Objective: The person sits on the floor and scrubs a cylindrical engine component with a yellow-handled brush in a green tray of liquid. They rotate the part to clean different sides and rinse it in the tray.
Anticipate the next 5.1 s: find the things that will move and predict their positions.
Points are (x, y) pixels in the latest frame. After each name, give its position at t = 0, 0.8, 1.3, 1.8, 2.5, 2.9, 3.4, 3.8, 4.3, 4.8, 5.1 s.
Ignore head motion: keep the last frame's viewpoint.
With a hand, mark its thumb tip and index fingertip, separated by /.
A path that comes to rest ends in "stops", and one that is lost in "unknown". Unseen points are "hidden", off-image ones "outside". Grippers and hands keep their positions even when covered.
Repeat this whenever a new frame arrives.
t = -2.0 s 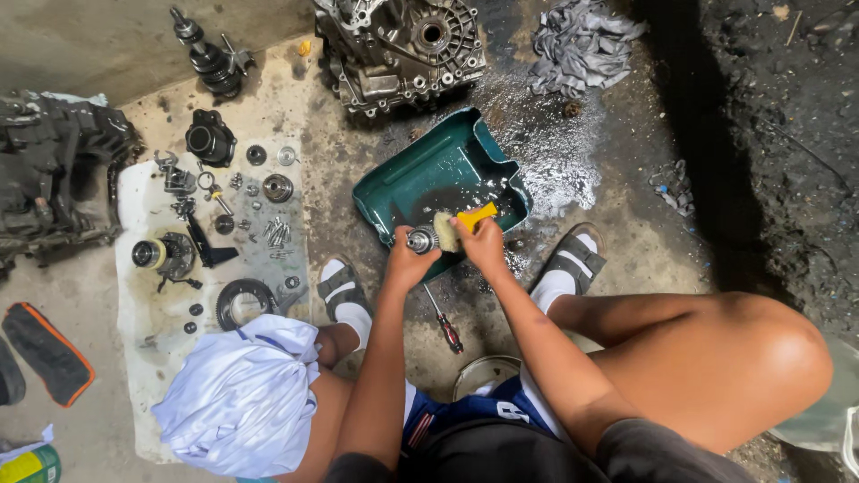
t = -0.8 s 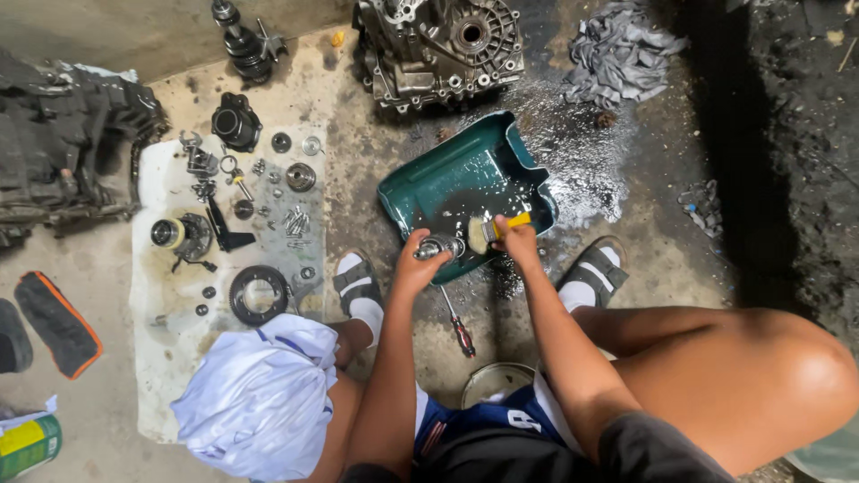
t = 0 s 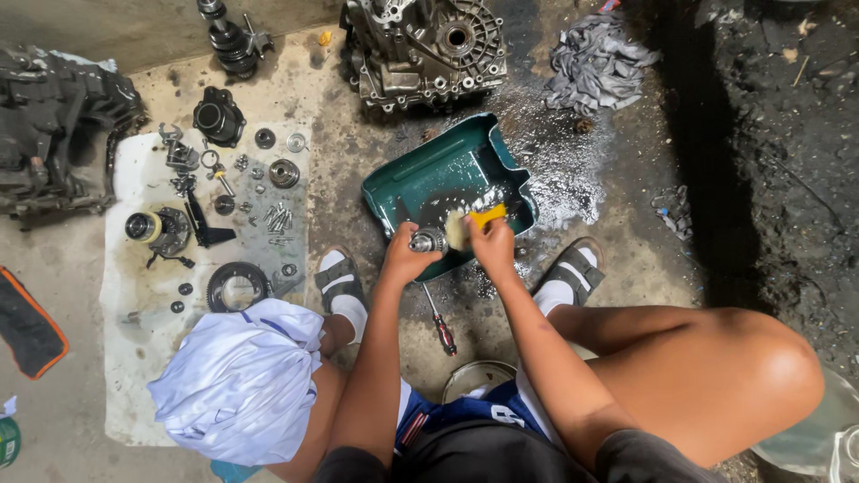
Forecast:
yellow-handled brush: (476, 220) (465, 228) (464, 220) (480, 212) (465, 229) (478, 209) (460, 222) (479, 203) (475, 222) (474, 228) (467, 219)
left hand: (439, 253)/(417, 225) (440, 242)/(419, 220) (439, 247)/(424, 223) (446, 251)/(423, 223) (441, 252)/(423, 222) (441, 251)/(423, 225) (438, 248)/(421, 228) (438, 249)/(416, 223) (441, 238)/(425, 216) stops
right hand: (464, 217)/(475, 226) (466, 230)/(458, 218) (453, 217)/(458, 209) (469, 210)/(474, 201) (461, 235)/(450, 219) (467, 208)/(466, 203) (457, 224)/(462, 217) (470, 205)/(475, 198) (461, 220)/(465, 217) (466, 227)/(476, 225) (458, 218)/(462, 217)

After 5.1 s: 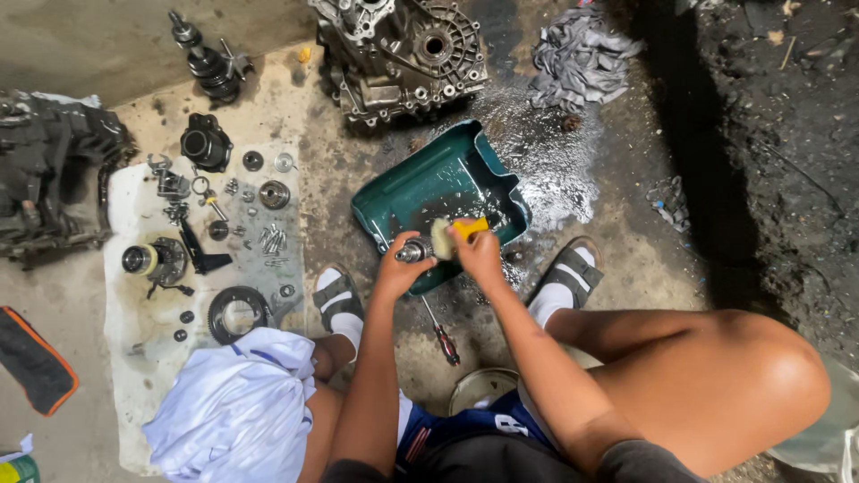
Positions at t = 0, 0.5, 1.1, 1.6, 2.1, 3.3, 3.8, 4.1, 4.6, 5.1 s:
metal gear shaft: (415, 250) (423, 254) (428, 258) (430, 256) (433, 258) (447, 242) (448, 233) (437, 214) (432, 189) (441, 194)
yellow-handled brush: (459, 232) (459, 239) (462, 236) (475, 215) (473, 231) (510, 192) (484, 146) (536, 142) (475, 231) (465, 193)
left hand: (436, 262)/(421, 234) (439, 257)/(422, 224) (450, 269)/(423, 234) (444, 271)/(430, 233) (450, 271)/(430, 232) (446, 207)/(454, 226) (436, 201)/(449, 228) (391, 192)/(417, 223) (401, 183)/(418, 215) (414, 195)/(426, 220)
right hand: (449, 232)/(454, 230) (460, 248)/(443, 230) (455, 237)/(461, 228) (465, 213)/(469, 206) (465, 225)/(464, 222) (493, 192)/(499, 182) (464, 173)/(460, 153) (516, 154)/(517, 145) (480, 234)/(471, 215) (459, 202)/(460, 190)

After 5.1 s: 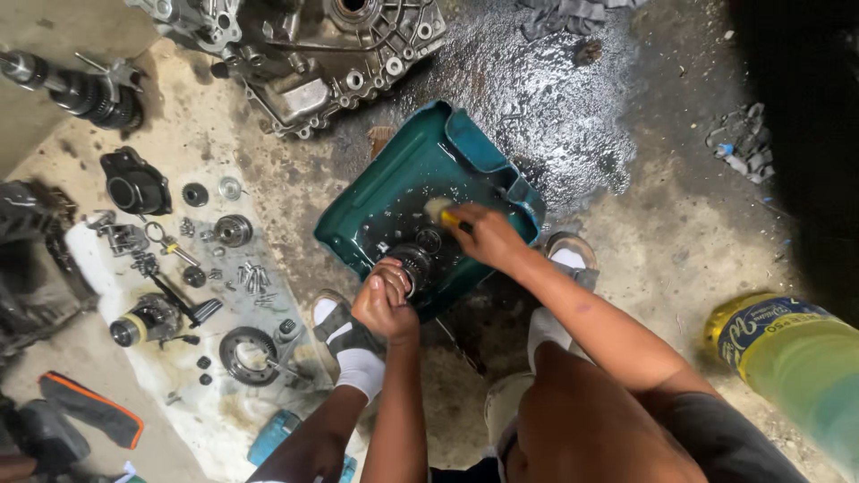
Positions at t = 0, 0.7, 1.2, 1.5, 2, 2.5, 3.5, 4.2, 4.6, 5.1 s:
metal gear shaft: (411, 260) (413, 261) (412, 258) (415, 258) (412, 253) (421, 235) (418, 253) (412, 238) (400, 244) (400, 240)
yellow-handled brush: (450, 217) (469, 230) (451, 233) (471, 227) (457, 236) (509, 201) (432, 163) (507, 222) (470, 227) (475, 236)
left hand: (374, 278)/(399, 301) (394, 260)/(395, 256) (403, 242)/(402, 237) (416, 259)/(399, 245) (428, 240)/(400, 232) (437, 225)/(401, 214) (424, 233)/(415, 231) (429, 232)/(415, 224) (413, 236)/(400, 229) (418, 233)/(384, 223)
right hand: (444, 230)/(443, 215) (465, 245)/(458, 226) (450, 241)/(435, 223) (481, 239)/(467, 218) (461, 251)/(444, 226) (488, 213)/(484, 194) (434, 196)/(434, 184) (484, 223)/(495, 207) (469, 245)/(464, 229) (474, 232)/(469, 227)

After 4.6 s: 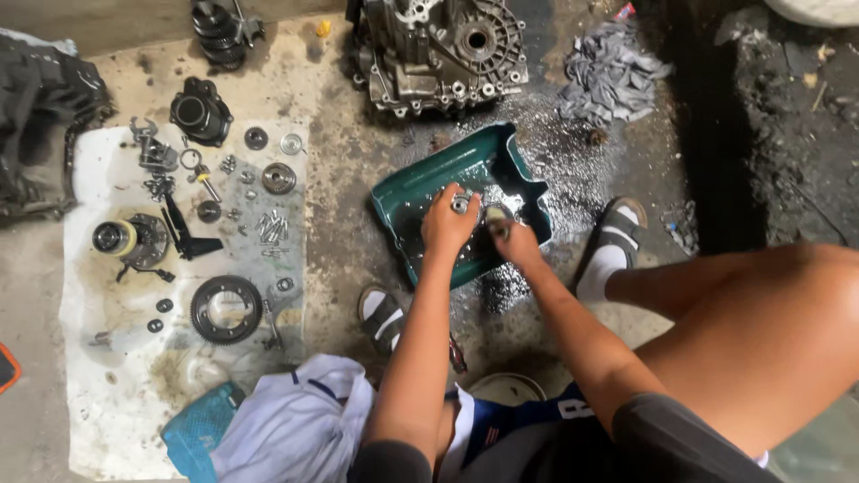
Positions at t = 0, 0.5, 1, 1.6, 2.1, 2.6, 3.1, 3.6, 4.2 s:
metal gear shaft: (460, 203) (459, 202) (463, 205) (456, 211) (465, 210) (473, 209) (471, 207) (465, 218) (465, 220)
yellow-handled brush: (498, 221) (508, 221) (497, 227) (520, 224) (528, 223) (537, 217) (516, 217) (508, 228) (531, 214)
left hand: (476, 195)/(461, 193) (480, 196)/(447, 189) (486, 199)/(446, 191) (476, 213)/(456, 191) (476, 231)/(461, 197) (481, 230)/(462, 197) (490, 222)/(474, 192) (489, 224)/(467, 200) (478, 240)/(453, 206)
right hand: (494, 235)/(492, 222) (509, 217)/(505, 214) (488, 221)/(487, 215) (521, 216)/(519, 212) (523, 225)/(519, 217) (528, 224)/(527, 217) (510, 216)/(513, 208) (510, 214)/(504, 214) (514, 217)/(516, 203)

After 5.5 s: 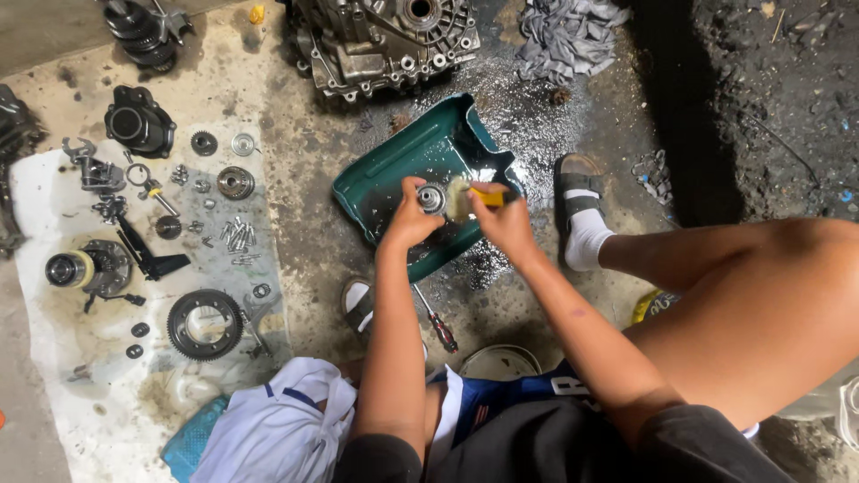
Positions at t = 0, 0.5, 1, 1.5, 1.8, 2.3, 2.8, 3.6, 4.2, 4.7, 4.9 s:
yellow-handled brush: (479, 197) (494, 189) (469, 210) (494, 192) (502, 187) (490, 192) (474, 198) (483, 197) (417, 260) (434, 236) (439, 233)
left hand: (440, 219)/(422, 180) (428, 213)/(421, 174) (455, 219)/(427, 187) (452, 212)/(420, 188) (458, 227)/(430, 192) (449, 215)/(426, 177) (447, 225)/(419, 181) (453, 210)/(428, 180) (442, 214)/(430, 184) stops
right hand: (471, 194)/(473, 187) (485, 187)/(489, 182) (464, 240)/(458, 208) (485, 179)/(483, 174) (489, 188)/(490, 176) (477, 198)/(478, 185) (469, 191)/(469, 181) (477, 194)/(477, 186) (421, 272)/(410, 252) (422, 236)/(420, 231) (433, 230)/(434, 230)

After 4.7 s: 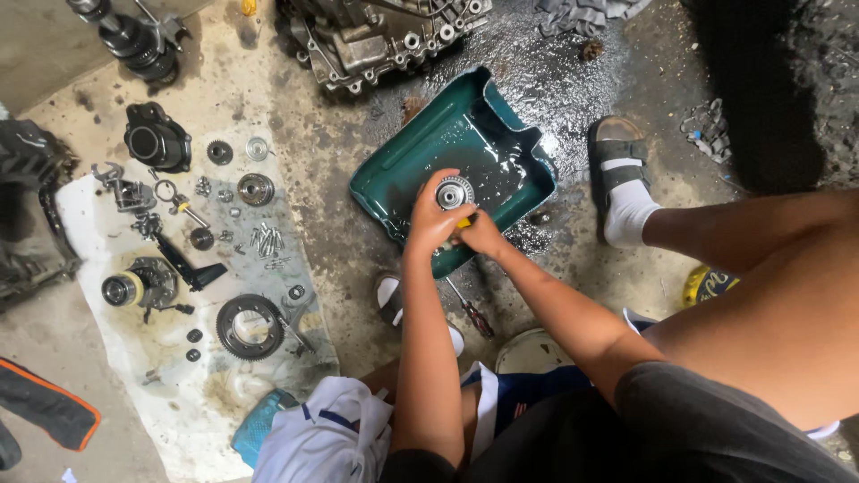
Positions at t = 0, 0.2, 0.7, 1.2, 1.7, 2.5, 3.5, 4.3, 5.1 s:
metal gear shaft: (454, 195) (448, 195) (444, 191) (439, 196) (450, 191) (433, 186) (442, 183) (425, 191) (410, 208)
yellow-handled brush: (460, 224) (466, 220) (462, 227) (485, 195) (511, 187) (484, 186) (488, 184) (485, 214) (465, 222)
left hand: (471, 208)/(457, 174) (465, 209)/(456, 177) (462, 206)/(444, 172) (460, 211)/(442, 176) (468, 209)/(442, 172) (457, 205)/(432, 170) (463, 201)/(430, 169) (452, 203)/(424, 173) (436, 207)/(404, 192)
right hand: (447, 226)/(445, 220) (459, 218)/(461, 216) (456, 221)/(453, 216) (480, 199)/(479, 179) (496, 195)/(497, 179) (473, 191)/(473, 175) (478, 183)/(477, 167) (486, 216)/(479, 206) (460, 221)/(451, 211)

